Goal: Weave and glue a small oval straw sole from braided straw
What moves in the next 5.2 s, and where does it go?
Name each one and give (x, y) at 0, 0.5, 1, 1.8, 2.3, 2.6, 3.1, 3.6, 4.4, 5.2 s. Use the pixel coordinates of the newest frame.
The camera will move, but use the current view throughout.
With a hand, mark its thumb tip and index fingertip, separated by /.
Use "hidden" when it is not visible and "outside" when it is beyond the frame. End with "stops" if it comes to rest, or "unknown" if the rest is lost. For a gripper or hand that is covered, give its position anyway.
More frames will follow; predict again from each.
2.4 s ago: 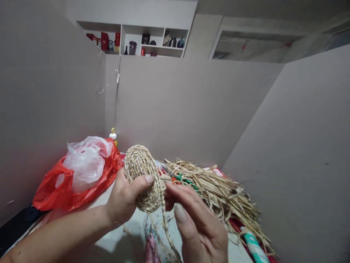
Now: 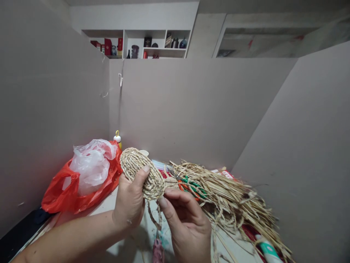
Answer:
oval braided straw sole: (142, 174) (142, 173) (141, 172) (143, 174) (148, 170) (174, 176) (172, 212) (175, 216) (174, 206) (169, 197)
left hand: (148, 165)/(143, 155) (149, 165)/(144, 168) (147, 164)/(142, 165) (148, 166)/(145, 170) (154, 167)/(153, 165) (136, 147)/(136, 137) (174, 190)/(170, 180) (172, 184)/(174, 184) (170, 183)/(177, 168) (175, 196)/(168, 161)
right hand: (162, 200)/(166, 197) (159, 195)/(164, 195) (157, 199)/(161, 198) (149, 201)/(156, 202) (163, 190)/(163, 195) (197, 180)/(194, 176) (182, 194)/(186, 195) (178, 198)/(176, 196) (182, 189)/(180, 186) (179, 186)/(181, 181)

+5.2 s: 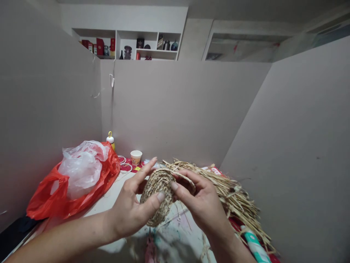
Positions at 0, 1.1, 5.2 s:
oval braided straw sole: (157, 196) (168, 160) (153, 233)
pink hot glue gun: (150, 251) (150, 251) outside
left hand: (163, 194)/(157, 161) (154, 181)/(156, 171) (156, 237)/(158, 244)
right hand: (167, 184)/(169, 180) (183, 165)/(187, 166) outside/(174, 242)

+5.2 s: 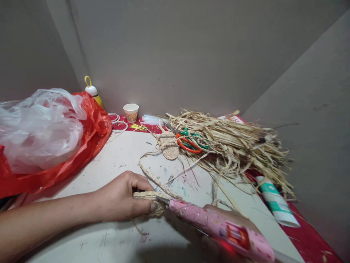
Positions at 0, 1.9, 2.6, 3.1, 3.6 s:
oval braided straw sole: (149, 202) (141, 205) (141, 204) (140, 202) (139, 200)
pink hot glue gun: (219, 228) (228, 225) (231, 226) (232, 226) (234, 227)
left hand: (153, 209)/(156, 214) (161, 201)/(152, 191) (159, 196)/(152, 188) (157, 191)/(152, 184) (155, 186)/(150, 181)
right hand: (196, 239)/(177, 210) (202, 229)/(182, 205) (205, 230)/(185, 204) stops

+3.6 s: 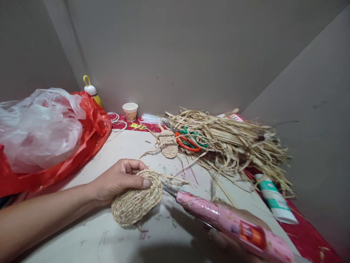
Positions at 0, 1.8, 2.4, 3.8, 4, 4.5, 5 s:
oval braided straw sole: (137, 198) (122, 206) (123, 213) (124, 220) (125, 217) (126, 210) (127, 211)
pink hot glue gun: (231, 224) (160, 234) stops
left hand: (153, 184)/(149, 179) (140, 198)/(138, 189) (142, 203)/(140, 192) (142, 195)/(145, 180) (141, 191)/(145, 177) (138, 182)/(139, 170) (139, 181)/(141, 170)
right hand: (203, 227)/(185, 201) (202, 213)/(192, 182) (181, 202)/(158, 201) (177, 205)/(163, 209) (176, 204)/(163, 204) (176, 207)/(164, 199) (172, 207)/(161, 202)

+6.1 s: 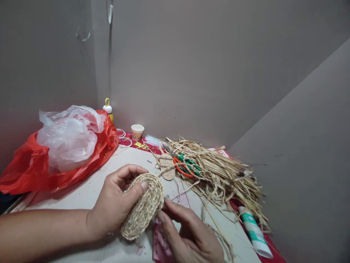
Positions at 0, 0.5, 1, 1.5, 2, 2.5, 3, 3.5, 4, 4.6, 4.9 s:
oval braided straw sole: (143, 206) (145, 208) (152, 212) (158, 206) (152, 202) (158, 208) (158, 214) (160, 214) (160, 215) (158, 226) (156, 223)
left hand: (149, 183)/(146, 176) (147, 183)/(142, 176) (151, 175)/(152, 177) (144, 162)/(146, 169) (156, 189)/(154, 192) (154, 185)/(151, 191) (155, 190)/(152, 198) (154, 186)/(154, 183) (155, 193)/(155, 191) (155, 204)/(158, 202) (155, 201)/(158, 198)
right hand: (163, 216)/(166, 203) (159, 213)/(164, 195) (165, 208)/(162, 189) (170, 197)/(169, 181) (163, 202)/(165, 189) (167, 195)/(166, 196) (164, 199)/(160, 194) (166, 197)/(165, 192) (165, 200)/(164, 197) (157, 205)/(156, 203) (160, 205)/(158, 198)

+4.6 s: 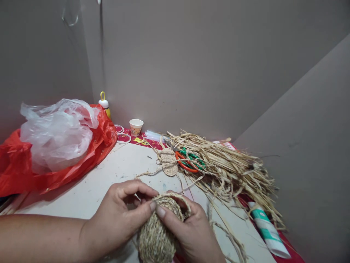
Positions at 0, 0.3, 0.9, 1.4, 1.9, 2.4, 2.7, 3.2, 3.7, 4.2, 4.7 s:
oval braided straw sole: (158, 230) (156, 228) (157, 228) (155, 234) (166, 232) (167, 238) (166, 240) (166, 241) (164, 242) (165, 239) (167, 216)
left hand: (154, 205)/(158, 202) (154, 201)/(158, 197) (155, 199)/(161, 201) (156, 201)/(158, 209) (162, 202)/(155, 205) (165, 208)/(153, 210) (164, 210)/(154, 208) (165, 207)/(151, 211) (164, 211)/(153, 214) (161, 207)/(158, 215) (157, 190)/(155, 194)
right hand: (157, 206)/(156, 203) (160, 206)/(158, 197) (156, 211)/(157, 210) (152, 221)/(159, 223) (161, 217)/(161, 211) (159, 227)/(161, 223) (158, 224)/(158, 223) (160, 228)/(157, 225) (157, 234)/(156, 223) (160, 228)/(170, 210) (178, 201)/(181, 178)

